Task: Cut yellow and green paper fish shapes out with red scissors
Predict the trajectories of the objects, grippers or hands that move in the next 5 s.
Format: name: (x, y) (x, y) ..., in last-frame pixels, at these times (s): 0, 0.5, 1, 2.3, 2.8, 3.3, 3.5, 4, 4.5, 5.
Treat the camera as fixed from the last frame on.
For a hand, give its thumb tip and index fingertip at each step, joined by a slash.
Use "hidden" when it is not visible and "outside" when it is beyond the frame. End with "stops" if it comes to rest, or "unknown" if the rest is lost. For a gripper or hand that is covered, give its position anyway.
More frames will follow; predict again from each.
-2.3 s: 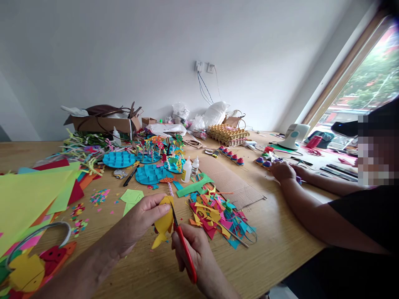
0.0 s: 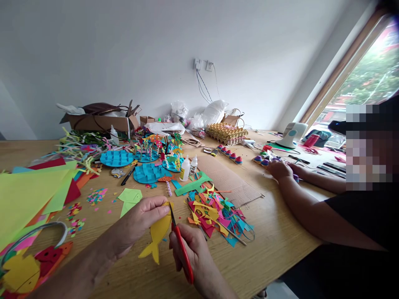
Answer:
red-handled scissors: (180, 240) (180, 241) (180, 241) (186, 251) (191, 253) (197, 252) stops
yellow paper fish: (158, 231) (156, 234) (156, 236) (146, 247) (151, 247) (156, 246) stops
left hand: (175, 208)/(174, 214) (177, 210)/(172, 221) (177, 213)/(175, 225) (169, 227)/(170, 233) unknown
right hand: (169, 231)/(173, 253) (169, 232)/(175, 254) (169, 233)/(175, 254) (174, 249)/(189, 265) (177, 255)/(195, 269) (183, 251)/(203, 266) (184, 251)/(204, 264) (188, 250)/(205, 265) (186, 254)/(207, 263) (187, 256)/(208, 261)

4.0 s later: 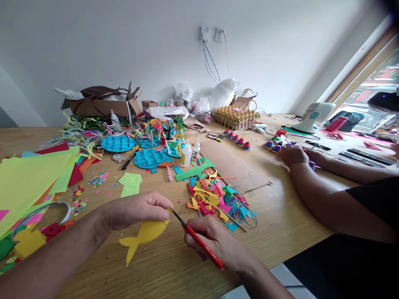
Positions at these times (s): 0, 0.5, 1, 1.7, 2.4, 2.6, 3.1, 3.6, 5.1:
yellow paper fish: (149, 231) (149, 231) (148, 232) (79, 209) (38, 245) stops
yellow paper scrap strip: hidden hidden hidden (154, 223) (154, 223) (154, 223) (153, 229) (179, 208) hidden
left hand: (171, 217)/(173, 220) (172, 217)/(171, 220) (171, 219)/(169, 225) (89, 203)/(81, 207) (76, 215)/(86, 212) (114, 219)/(122, 217) (155, 225)/(163, 219) (177, 199)/(182, 205) (135, 179)/(137, 175)
right hand: (181, 235)/(199, 250) (180, 238)/(201, 248) (181, 240)/(203, 246) (183, 232)/(198, 246) (184, 238)/(201, 251) (185, 237)/(200, 251) (187, 236)/(200, 251) (190, 236)/(200, 250) unknown

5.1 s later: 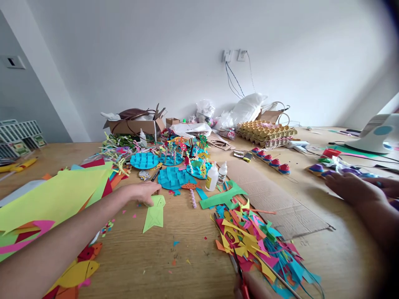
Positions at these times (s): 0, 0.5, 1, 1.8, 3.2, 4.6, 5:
red-handled scissors: hidden hidden hidden (222, 201) (215, 210) (207, 266) (209, 270)
green paper with fish outline: (156, 201) (156, 200) (184, 201) (192, 219) (180, 211) (181, 216) (183, 219)
left hand: (157, 201)/(159, 196) (152, 202)/(157, 197) (184, 201)/(179, 198) (199, 227)/(203, 206) (194, 215)/(192, 214) (196, 220)/(189, 226) (198, 223)/(192, 230)

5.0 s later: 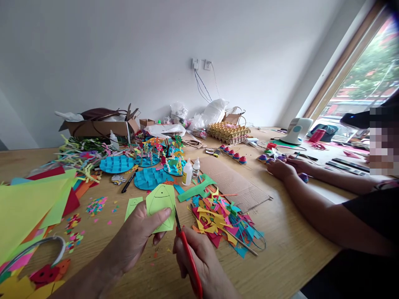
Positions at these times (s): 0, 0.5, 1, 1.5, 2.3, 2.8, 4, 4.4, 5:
green paper with fish outline: (161, 207) (163, 208) (161, 207) (162, 208) (163, 208) (166, 213) (167, 220) stops
left hand: (175, 208)/(170, 215) (175, 209)/(171, 216) (174, 209)/(169, 217) (174, 209)/(170, 217) (175, 212)/(170, 219) (179, 216)/(173, 225) (179, 213)/(178, 217) (179, 214)/(175, 220) (177, 210)/(180, 201)

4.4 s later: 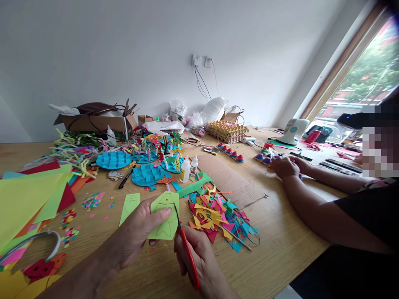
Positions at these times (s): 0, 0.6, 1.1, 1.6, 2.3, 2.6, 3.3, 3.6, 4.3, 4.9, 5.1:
red-handled scissors: (185, 241) (182, 241) (183, 241) (183, 241) (183, 242) (184, 242) (184, 243) (184, 243) (184, 246) (187, 250) (189, 253)
green paper with fish outline: (164, 216) (163, 218) (164, 222) (162, 224) (162, 230) (162, 230) (162, 235) (160, 236) (152, 240) (148, 245) (148, 249)
left hand: (177, 209)/(173, 216) (175, 206)/(177, 197) (177, 209)/(177, 208) (175, 206)/(175, 201) (179, 211)/(178, 204) (178, 210)/(177, 203) (177, 212)/(171, 203) (176, 212)/(169, 203) (172, 213)/(170, 208) (171, 219)/(169, 212) (172, 225)/(171, 222)
right hand: (176, 232)/(179, 254) (173, 233)/(179, 256) (176, 232)/(179, 256) (174, 234)/(182, 258) (175, 233)/(183, 258) (176, 233)/(183, 258) (174, 233)/(180, 257) (174, 235)/(182, 258) (172, 241)/(182, 262) (176, 244)/(190, 267) (178, 247)/(193, 269)

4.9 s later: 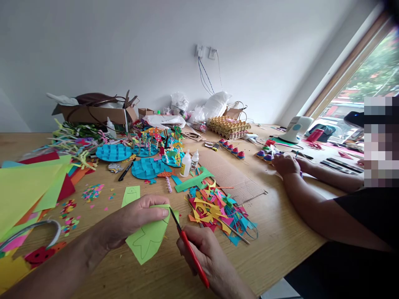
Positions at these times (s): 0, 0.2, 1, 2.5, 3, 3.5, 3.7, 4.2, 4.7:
red-handled scissors: (187, 242) (188, 245) (192, 252) (175, 233) stops
green paper with fish outline: (148, 236) (148, 240) (143, 246) (149, 197) stops
left hand: (171, 212)/(169, 205) (172, 218)/(171, 214) (170, 228)/(171, 223) (168, 196)/(169, 202) (168, 196)/(169, 201) (168, 196)/(169, 199) (168, 197)/(169, 199) (167, 197)/(170, 202) (168, 199)/(170, 203)
right hand: (176, 236)/(189, 258) (178, 239)/(192, 260) (181, 248)/(198, 260) (168, 220)/(167, 244) (169, 219)/(168, 242) (170, 219)/(169, 243) stops

